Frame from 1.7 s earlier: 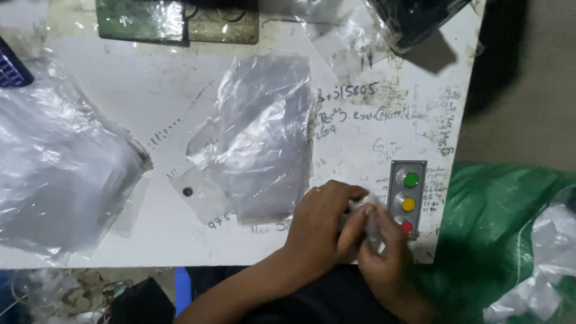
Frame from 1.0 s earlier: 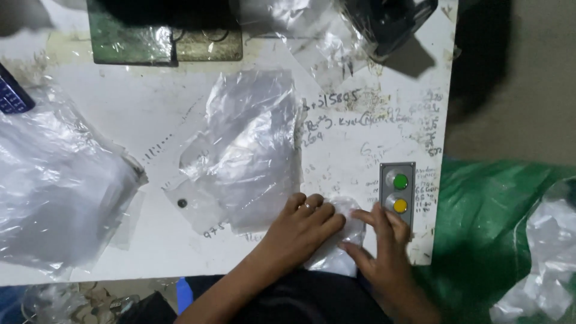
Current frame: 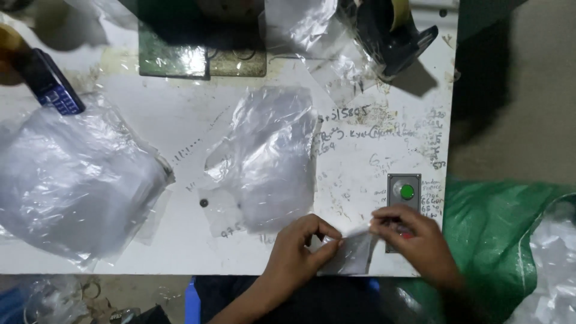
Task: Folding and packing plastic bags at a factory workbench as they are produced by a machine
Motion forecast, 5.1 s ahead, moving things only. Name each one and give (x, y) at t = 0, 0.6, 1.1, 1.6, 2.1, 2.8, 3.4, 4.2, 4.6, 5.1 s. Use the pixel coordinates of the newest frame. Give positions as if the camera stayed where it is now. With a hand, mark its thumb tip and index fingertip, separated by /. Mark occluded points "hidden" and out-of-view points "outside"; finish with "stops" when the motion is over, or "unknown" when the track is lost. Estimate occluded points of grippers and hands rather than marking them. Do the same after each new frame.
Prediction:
folded packet of plastic bags: (347, 251) (351, 204) (358, 198) (392, 225) (389, 229) (400, 245) hidden hidden hidden hidden
stack of clear plastic bags: (274, 159) (274, 159) (274, 159) (274, 159) (274, 159) (274, 159) (274, 159) (280, 164) (278, 163) (291, 167)
crumpled clear plastic bag: hidden hidden hidden hidden hidden hidden hidden hidden (322, 229) (393, 193)
left hand: (337, 242)/(337, 239) (362, 238)/(359, 243) (369, 229)/(369, 235) (390, 244)/(382, 224) (385, 244)/(379, 235) (383, 257)/(390, 237) (307, 236)/(307, 231) (267, 201)/(271, 198) (274, 203)/(271, 195) (285, 176)/(275, 174)
right hand: (376, 226)/(373, 212) (435, 47)/(440, 68) (390, 214)/(391, 229) (464, 215)/(421, 212) (434, 232)/(400, 246) (398, 265)/(389, 264) (384, 243)/(387, 227) (316, 222)/(326, 189) (330, 228)/(329, 212) (408, 203)/(415, 199)

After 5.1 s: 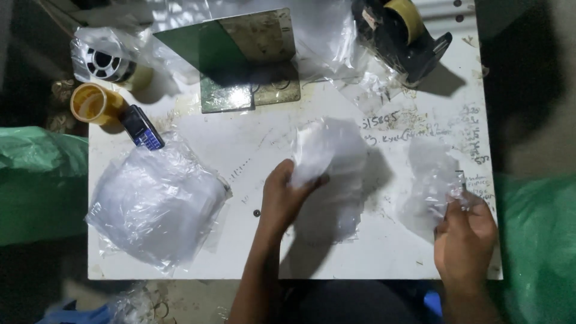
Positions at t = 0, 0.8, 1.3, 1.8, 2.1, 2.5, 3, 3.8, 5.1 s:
stack of clear plastic bags: (328, 176) (340, 274) (332, 267) (298, 243) (349, 217) (352, 220) (362, 217) (315, 244) (368, 186)
clear plastic wrapper bag: hidden hidden hidden hidden hidden (151, 199) (151, 210) (301, 225) hidden
single clear plastic bag: hidden hidden hidden hidden hidden hidden (238, 193) (258, 182) (258, 182)
left hand: (322, 181)/(313, 182) (315, 276)/(302, 289) (328, 285)/(309, 268) (302, 236)/(312, 227) (215, 236)/(215, 239) (168, 219)/(173, 219) (185, 218)/(189, 221) (300, 215)/(303, 216) (368, 209)/(363, 177)
right hand: (448, 197)/(455, 192) (367, 262)/(364, 225) (367, 259)/(340, 247) (333, 268)/(318, 226) (346, 223)/(345, 208) (364, 228)/(359, 196) (362, 222)/(364, 201) (333, 251)/(326, 230) (372, 205)/(383, 191)

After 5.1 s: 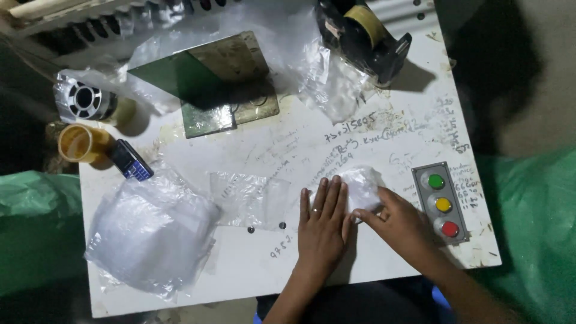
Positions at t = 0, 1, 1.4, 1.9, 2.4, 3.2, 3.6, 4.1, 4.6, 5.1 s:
stack of clear plastic bags: (349, 191) (336, 236) (351, 257) (338, 232) (313, 185) (352, 192) (478, 208) hidden hidden hidden
stack of clear plastic bags: hidden hidden hidden hidden hidden hidden hidden hidden (132, 57) (229, 151)
stack of clear plastic bags: hidden hidden hidden hidden hidden hidden hidden (296, 50) (286, 49) (376, 148)
left hand: (353, 214)/(344, 183) (330, 227)/(334, 219) (337, 241)/(335, 234) (323, 231)/(317, 230) (325, 199)/(324, 200) (364, 205)/(362, 207) (339, 206)/(336, 201) (173, 137)/(188, 132) (137, 55)/(151, 76) (222, 161)/(219, 149)
right hand: (356, 209)/(367, 193) (355, 263)/(346, 236) (355, 242)/(354, 234) (387, 147)/(382, 133) (373, 32)/(384, 45) (372, 193)/(372, 205) (444, 216)/(449, 209) (400, 141)/(408, 116) (285, 44)/(297, 43) (383, 154)/(403, 146)

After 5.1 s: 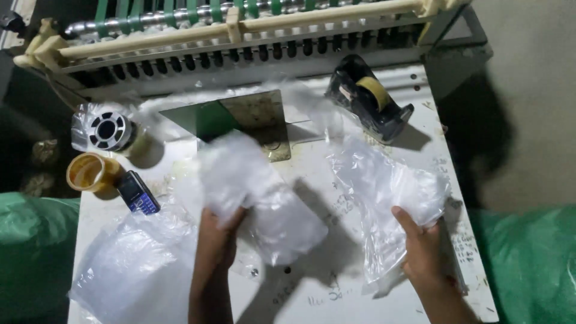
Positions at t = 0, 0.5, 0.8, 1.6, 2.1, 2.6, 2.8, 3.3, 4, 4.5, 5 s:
stack of clear plastic bags: (256, 193) (301, 221) stops
stack of clear plastic bags: (392, 202) (415, 236) (391, 226) outside outside outside outside outside (381, 287) (374, 297) (384, 281)
crumpled clear plastic bag: hidden hidden (376, 304) (433, 233) hidden hidden hidden hidden hidden hidden hidden
crumpled clear plastic bag: hidden hidden hidden hidden hidden hidden (360, 316) (414, 294) hidden hidden hidden
left hand: (247, 202)/(242, 189) (380, 233)/(375, 227) (378, 207)/(380, 211) outside outside outside outside/(339, 308) outside (371, 317)/(333, 280) (344, 301)/(331, 278) (165, 292)/(175, 294)
right hand: (394, 207)/(410, 200) (409, 241)/(429, 223) (379, 277)/(382, 266) (449, 263)/(442, 253) outside/(395, 318) outside outside (402, 266)/(371, 277) (394, 305)/(397, 290) (372, 299)/(370, 274) (387, 292)/(390, 264)

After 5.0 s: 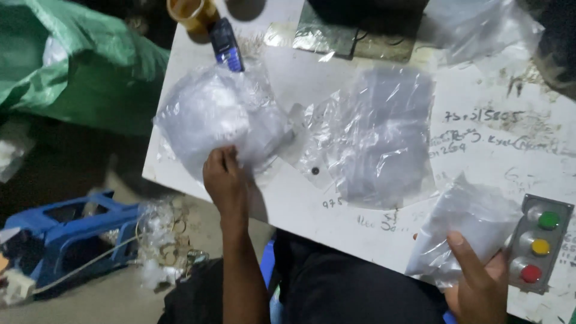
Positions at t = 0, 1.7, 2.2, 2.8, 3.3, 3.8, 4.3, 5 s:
stack of clear plastic bags: (466, 232) (428, 225) (421, 214) (422, 226) (438, 225) (453, 200) (448, 213) (436, 213)
clear plastic wrapper bag: (225, 121) (296, 169) (408, 202) hidden hidden hidden hidden hidden
left hand: (230, 148)/(235, 156) (282, 178)/(274, 185) (393, 206)/(386, 191) (394, 205)/(388, 203) (538, 271)/(528, 267) (459, 237)/(473, 201) (444, 208)/(454, 203) (434, 207)/(444, 190)
right hand: (448, 246)/(466, 222) (428, 247)/(430, 219) (426, 245)/(447, 226) (486, 237)/(462, 204) (439, 254)/(424, 245) (466, 223)/(483, 209) (434, 258)/(448, 234) (411, 263)/(415, 241)

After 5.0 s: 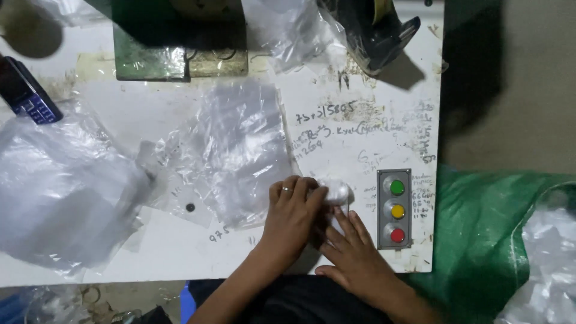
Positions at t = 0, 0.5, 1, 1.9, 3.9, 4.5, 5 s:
stack of clear plastic bags: (247, 151) (247, 151) (247, 151) (247, 151) (321, 279) (286, 254) (265, 226)
stack of clear plastic bags: (328, 212) (325, 251) (327, 240) (323, 201) hidden hidden hidden
left hand: (322, 209)/(325, 191) (314, 227)/(317, 222) (322, 239)/(322, 235) (340, 216)/(342, 219) (269, 297)/(288, 283) (276, 283)/(263, 254) (246, 239)/(250, 238)
right hand: (321, 265)/(319, 242) (341, 235)/(337, 221) (348, 230)/(343, 216) (419, 104)/(415, 114) (324, 268)/(311, 247) (305, 267)/(290, 240) (276, 267)/(274, 225)

